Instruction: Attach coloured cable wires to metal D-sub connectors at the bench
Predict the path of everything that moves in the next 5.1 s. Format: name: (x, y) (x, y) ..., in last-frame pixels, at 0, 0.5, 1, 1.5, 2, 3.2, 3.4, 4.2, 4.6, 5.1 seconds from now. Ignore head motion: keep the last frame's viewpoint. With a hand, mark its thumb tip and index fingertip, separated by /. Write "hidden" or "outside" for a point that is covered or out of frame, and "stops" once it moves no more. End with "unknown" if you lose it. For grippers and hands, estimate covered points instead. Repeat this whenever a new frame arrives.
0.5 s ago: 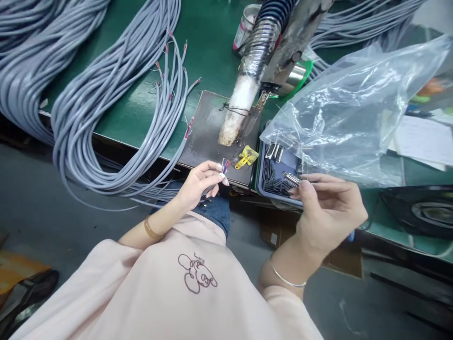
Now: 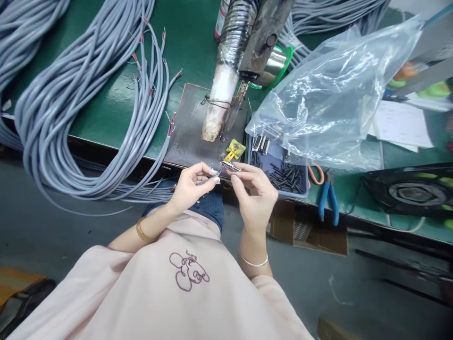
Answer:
grey cable with coloured wire ends: (206, 179) (208, 183) (206, 176) (202, 169) (202, 162) stops
metal D-sub connector: (231, 166) (226, 168) (236, 169) (228, 168) (221, 161) (224, 163) (223, 161) (220, 161) (217, 160) (219, 157)
left hand: (225, 183)/(212, 178) (224, 186)/(216, 184) (227, 182)/(210, 182) (216, 173)/(203, 172) (216, 164)/(203, 166) (218, 163)/(207, 166) (218, 165)/(207, 166) (217, 165)/(203, 165) (219, 163)/(205, 167) (214, 161)/(205, 164)
right hand: (233, 176)/(230, 177) (228, 176)/(226, 180) (231, 180)/(226, 177) (237, 179)/(233, 182) (227, 174)/(227, 181) (227, 173)/(229, 181) (227, 171)/(228, 179) (223, 169)/(221, 174) stops

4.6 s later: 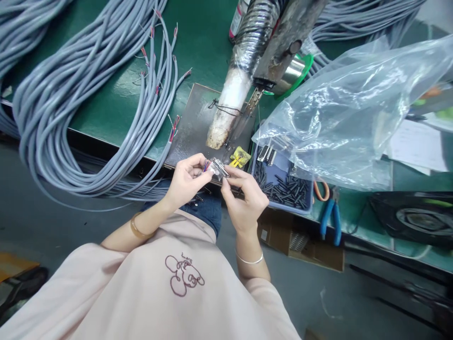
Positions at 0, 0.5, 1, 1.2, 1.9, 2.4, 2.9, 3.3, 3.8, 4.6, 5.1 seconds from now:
grey cable with coloured wire ends: (202, 169) (204, 168) (205, 168) (204, 172) (205, 193) (208, 184) (212, 187) (207, 189) (203, 179) (207, 182) (208, 180)
metal D-sub connector: (220, 168) (222, 165) (223, 169) (224, 172) (222, 194) (222, 185) (224, 189) (225, 183) (210, 177) (215, 177) (222, 177)
thin solder wire: (258, 132) (259, 131) (260, 132) (260, 133) (260, 168) (277, 172) (256, 150) (254, 148) (254, 168) (255, 167) (253, 143)
left hand: (222, 173)/(207, 175) (217, 170)/(207, 172) (217, 172)/(209, 172) (217, 174)/(208, 174) (215, 197)/(210, 200) (221, 193)/(215, 185) (226, 195)/(216, 187) (225, 198)/(221, 186) (214, 188)/(204, 182) (219, 191)/(205, 185) (221, 186)/(209, 184)
right hand: (225, 179)/(222, 184) (226, 177)/(224, 182) (227, 182)/(225, 189) (229, 183)/(226, 189) (225, 195)/(221, 195) (285, 206)/(266, 207) (229, 187)/(226, 193) (222, 187)/(224, 194) (263, 201)/(265, 198) (257, 194)/(262, 206) (227, 188)/(227, 190)

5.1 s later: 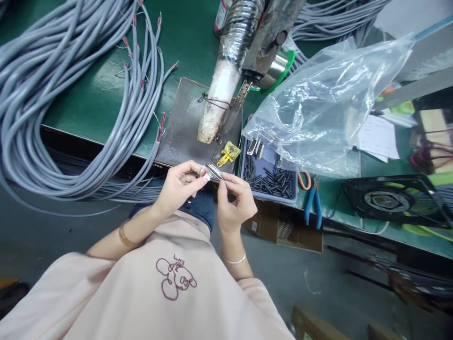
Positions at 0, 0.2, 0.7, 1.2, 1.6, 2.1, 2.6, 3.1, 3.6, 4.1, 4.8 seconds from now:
grey cable with coloured wire ends: (200, 176) (198, 168) (195, 165) (195, 165) (195, 166) (196, 164) (196, 163) (196, 165) (196, 170) (197, 165) (196, 170)
metal D-sub connector: (214, 172) (213, 166) (215, 160) (215, 161) (215, 160) (215, 160) (216, 158) (216, 162) (212, 164) (214, 158) (215, 164)
thin solder wire: (242, 137) (242, 132) (243, 129) (244, 129) (243, 129) (243, 129) (239, 132) (242, 131) (241, 131) (238, 128) (235, 131)
left hand: (214, 181)/(201, 179) (211, 172)/(197, 173) (209, 163)/(202, 164) (210, 164)/(199, 164) (211, 164)/(200, 165) (210, 164)/(200, 164) (211, 162)/(199, 163) (209, 166)/(200, 165) (211, 171)/(201, 171) (209, 165)/(204, 167) (208, 173)/(202, 173)
right hand: (219, 182)/(220, 185) (218, 178)/(217, 184) (219, 172)/(218, 178) (219, 172)/(218, 178) (218, 170)/(217, 176) (219, 169)/(218, 176) (219, 168)/(217, 174) (219, 171)/(218, 177) (220, 170)/(220, 177) (218, 166)/(218, 174) (224, 170)/(222, 175)

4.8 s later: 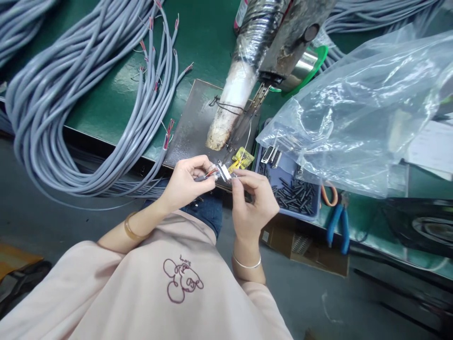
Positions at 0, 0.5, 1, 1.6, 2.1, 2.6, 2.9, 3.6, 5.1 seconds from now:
grey cable with coloured wire ends: (203, 177) (202, 190) (206, 186) (208, 195) (209, 195) (208, 193) (207, 194) (211, 198) (207, 178)
metal D-sub connector: (224, 172) (219, 185) (221, 184) (224, 189) (225, 187) (225, 186) (226, 183) (231, 189) (220, 171)
thin solder wire: (248, 137) (247, 154) (245, 154) (242, 153) (243, 151) (249, 161) (249, 161) (245, 148) (250, 143)
left hand: (215, 180)/(209, 180) (216, 196)/(210, 192) (216, 193)/(209, 187) (215, 203)/(210, 189) (220, 206)/(211, 194) (221, 201)/(210, 192) (216, 197)/(215, 199) (220, 203)/(225, 195) (220, 183)/(205, 181)
right hand: (233, 179)/(230, 184) (222, 190)/(220, 194) unknown

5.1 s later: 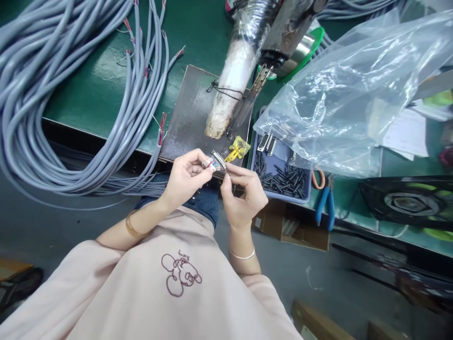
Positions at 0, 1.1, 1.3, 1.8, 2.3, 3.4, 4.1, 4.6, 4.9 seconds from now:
grey cable with coloured wire ends: (207, 168) (207, 156) (207, 158) (207, 162) (206, 163) (208, 156) (208, 158) (208, 157) (209, 163)
metal D-sub connector: (219, 161) (221, 152) (222, 150) (221, 157) (220, 160) (223, 155) (222, 153) (222, 152) (223, 162)
thin solder wire: (248, 130) (246, 125) (245, 128) (253, 149) (252, 129) (252, 126) (251, 126) (252, 123) (253, 139)
left hand: (220, 172)/(205, 171) (219, 160)/(207, 160) (219, 159)/(209, 159) (215, 167)/(206, 165) (218, 167)/(206, 164) (218, 162)/(208, 160) (217, 163)/(210, 161) (218, 161)/(210, 161) (219, 168)/(208, 166)
right hand: (225, 175)/(224, 183) (226, 163)/(225, 172) (225, 162)/(224, 168) (255, 172)/(255, 171) (225, 172)/(226, 178) (226, 166)/(227, 174) (223, 164)/(224, 172) (224, 165)/(225, 175) (237, 174)/(240, 176)

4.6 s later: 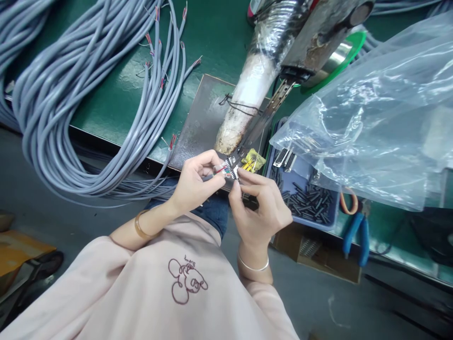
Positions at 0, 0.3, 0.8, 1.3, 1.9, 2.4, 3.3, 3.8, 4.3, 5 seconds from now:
grey cable with coloured wire ends: (216, 172) (217, 178) (213, 200) (210, 204) (212, 179) (214, 171) (209, 176) (208, 177) (214, 203) (215, 200)
metal D-sub connector: (232, 168) (232, 178) (232, 202) (234, 198) (227, 176) (229, 167) (229, 168) (226, 169) (234, 207) (232, 204)
thin solder wire: (268, 140) (267, 157) (265, 173) (258, 168) (271, 146) (265, 139) (266, 139) (267, 140) (265, 150) (263, 163)
left hand: (226, 177)/(218, 176) (227, 184)/(216, 181) (232, 209)/(217, 196) (223, 206)/(221, 208) (229, 184)/(214, 181) (227, 175)/(217, 173) (222, 175)/(220, 179) (221, 176)/(219, 180) (224, 213)/(220, 209) (231, 212)/(221, 204)
right hand: (233, 182)/(233, 192) (247, 192)/(250, 197) (232, 201)/(235, 210) (252, 197)/(250, 197) (234, 191)/(233, 199) (235, 180)/(235, 188) (233, 179)/(233, 187) (232, 181)/(230, 189) unknown

